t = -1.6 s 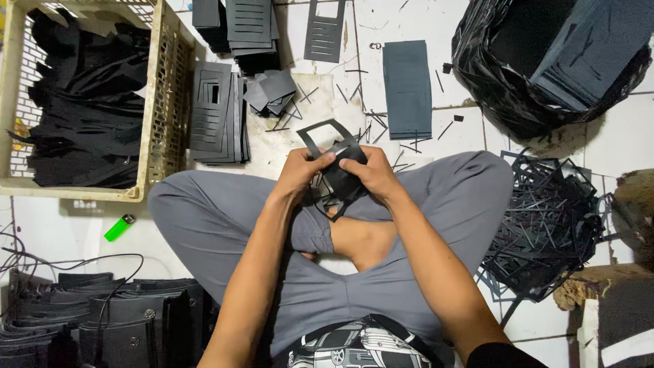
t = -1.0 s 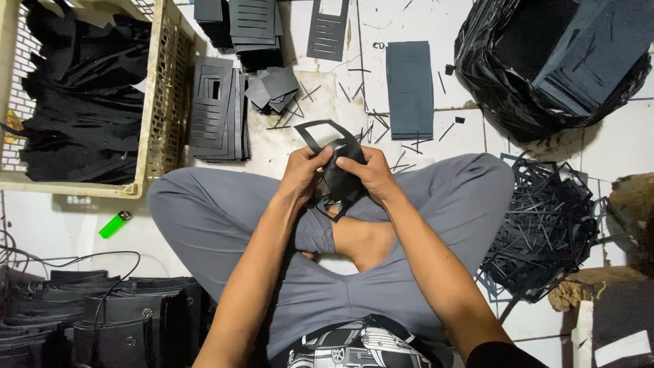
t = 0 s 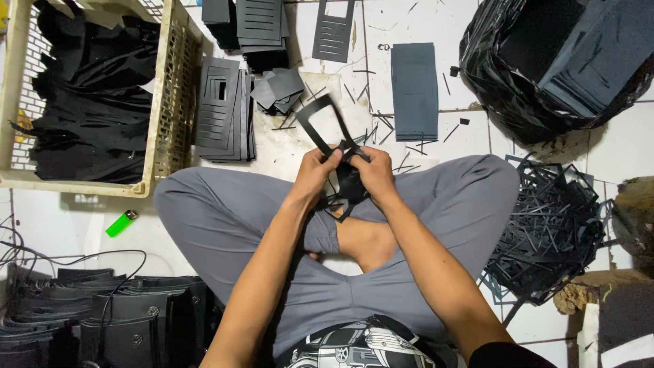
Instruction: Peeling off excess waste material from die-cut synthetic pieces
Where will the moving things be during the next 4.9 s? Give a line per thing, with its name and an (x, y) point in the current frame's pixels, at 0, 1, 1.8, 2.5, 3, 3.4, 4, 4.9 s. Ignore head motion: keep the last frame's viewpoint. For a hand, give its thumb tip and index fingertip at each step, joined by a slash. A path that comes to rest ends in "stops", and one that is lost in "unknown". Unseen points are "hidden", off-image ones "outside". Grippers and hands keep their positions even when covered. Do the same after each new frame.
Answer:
black slotted die-cut panel: (339, 151) (341, 165) (346, 161) (350, 161) (347, 164) (348, 164) (351, 166) (353, 167)
left hand: (344, 149)/(343, 155) (329, 143)/(333, 148) (345, 158)/(342, 152) (340, 146)/(339, 135) (338, 152)/(340, 155) (339, 155)/(343, 158) (346, 157)/(347, 160) (352, 153)/(346, 156)
right hand: (351, 159)/(350, 163) (344, 157)/(344, 157) (372, 140)/(368, 139) (353, 155)/(352, 152) (347, 155)/(348, 158) (349, 157)/(350, 158) (355, 162)/(356, 163) (364, 153)/(360, 155)

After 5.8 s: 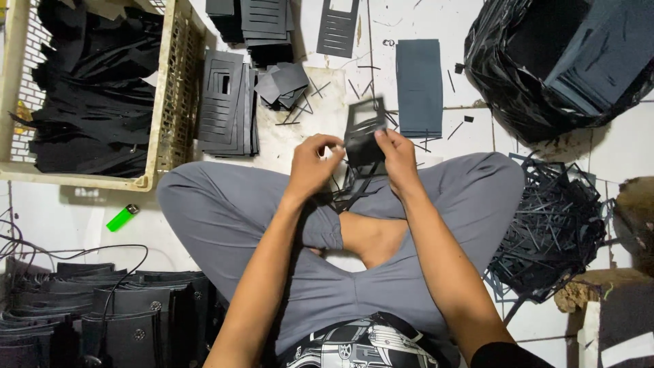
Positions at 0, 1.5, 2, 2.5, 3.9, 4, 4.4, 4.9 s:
black slotted die-cut panel: (365, 133) (354, 145) (361, 131) (360, 128) (350, 129) (351, 131) (348, 134) (348, 137)
left hand: (343, 152)/(342, 144) (344, 147)/(344, 142) (332, 148)/(338, 153) (351, 136)/(352, 130) (348, 140)/(348, 130) (346, 141)/(349, 131) (348, 145)/(348, 144) (349, 151)/(345, 152)
right hand: (378, 135)/(372, 136) (353, 148)/(355, 149) (374, 130)/(370, 125) (358, 142)/(360, 135) (354, 142)/(354, 138) (355, 143)/(353, 138) (355, 147)/(354, 142) (354, 153)/(353, 149)

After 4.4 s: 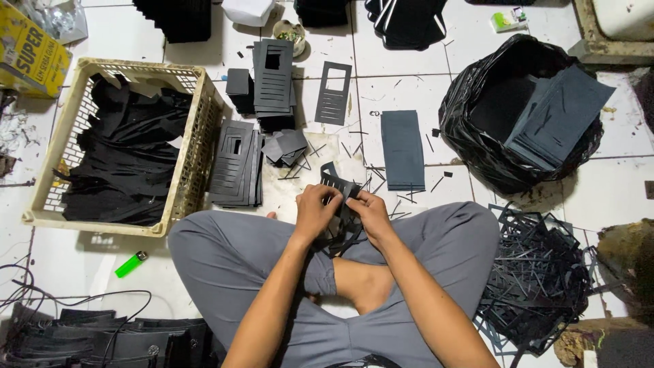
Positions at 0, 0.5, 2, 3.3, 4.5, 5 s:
black slotted die-cut panel: (339, 188) (340, 189) (341, 191) (338, 188) (349, 180) (324, 194)
left hand: (339, 197)/(339, 197) (340, 203)/(337, 203) (339, 198)/(338, 202) (328, 183)/(335, 189) (317, 194)/(313, 192) (313, 188)/(323, 183)
right hand: (346, 199)/(345, 195) (346, 205)/(345, 202) (350, 204)/(347, 210) (345, 184)/(342, 179) (356, 182)/(349, 172) (339, 198)/(332, 196)

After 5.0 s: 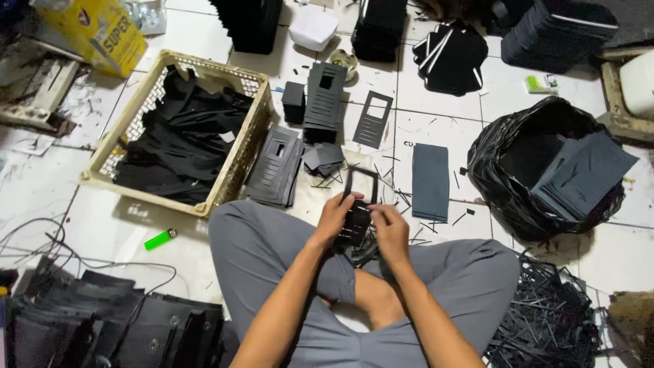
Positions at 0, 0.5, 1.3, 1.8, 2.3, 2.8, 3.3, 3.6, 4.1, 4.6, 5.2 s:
black slotted die-cut panel: (358, 206) (336, 147) (292, 151) stops
stack of blue-gray die-cut sheets: (430, 182) (430, 182) (430, 182) (430, 182) (430, 182) (430, 182) (430, 182) (430, 182) (440, 190) (441, 193) (410, 206)
left hand: (353, 197)/(362, 196) (311, 179)/(309, 169) (357, 225)/(360, 217) (391, 220)/(397, 216) (386, 219)/(391, 217) (382, 218)/(388, 216) (382, 218)/(386, 217) (382, 219)/(387, 217) (381, 221)/(385, 219) (381, 218)/(386, 211) (378, 223)/(402, 204)
right hand: (374, 214)/(368, 210) (333, 143)/(335, 140) (383, 208)/(384, 202) (441, 224)/(455, 218) (431, 215)/(452, 215) (443, 212)/(448, 214) (435, 212)/(450, 214) (436, 213)/(450, 214) (432, 213)/(442, 214) (434, 206)/(442, 204) (409, 220)/(412, 212)

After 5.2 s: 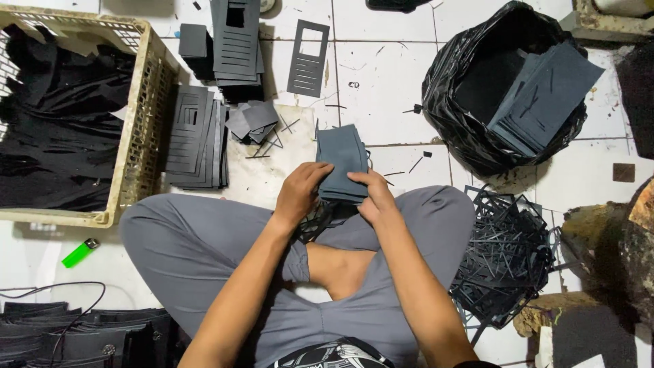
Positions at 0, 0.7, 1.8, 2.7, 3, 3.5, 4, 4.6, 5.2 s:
stack of blue-gray die-cut sheets: (342, 163) (348, 159) (362, 150) (379, 134) stops
bunch of small rectangular cutouts: hidden (344, 167) (290, 158) (320, 167) (315, 170) (314, 177) (289, 146) (264, 114) (264, 114)
left hand: (314, 189)/(332, 164) (323, 176)/(333, 170) (289, 154)/(288, 157) (317, 179)/(320, 157) (312, 176)/(316, 166) (315, 181)/(317, 169) (264, 165)/(248, 144) (287, 161)/(289, 153) (318, 171)/(320, 166)
right hand: (349, 175)/(352, 163) (357, 172)/(350, 160) (365, 150)/(362, 155) (341, 163)/(336, 150) (320, 190)/(330, 147) (313, 201)/(315, 147) (293, 146)/(288, 139) (324, 165)/(322, 156) (382, 160)/(405, 150)

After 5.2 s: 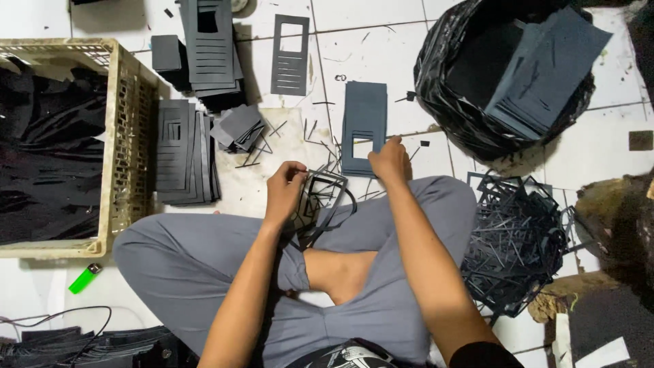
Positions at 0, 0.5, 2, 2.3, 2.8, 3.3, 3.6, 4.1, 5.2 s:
black slotted die-cut panel: (365, 126) (366, 127) (309, 196) (313, 191) (308, 204) (311, 206) stops
left hand: (303, 176)/(305, 170) (298, 180)/(302, 173) (301, 176)/(312, 182) (315, 182)/(313, 170) (313, 177)/(309, 170) (318, 177)/(314, 172) (315, 185)/(312, 192) (312, 187)/(305, 198) (303, 169)/(306, 179)
right hand: (372, 155)/(396, 142) (388, 151)/(386, 150) (357, 164)/(346, 164) (335, 171)/(337, 174) (317, 181)/(318, 188) (319, 181)/(318, 180) (324, 177)/(322, 181) (323, 173)/(322, 175) (313, 180)/(315, 181)

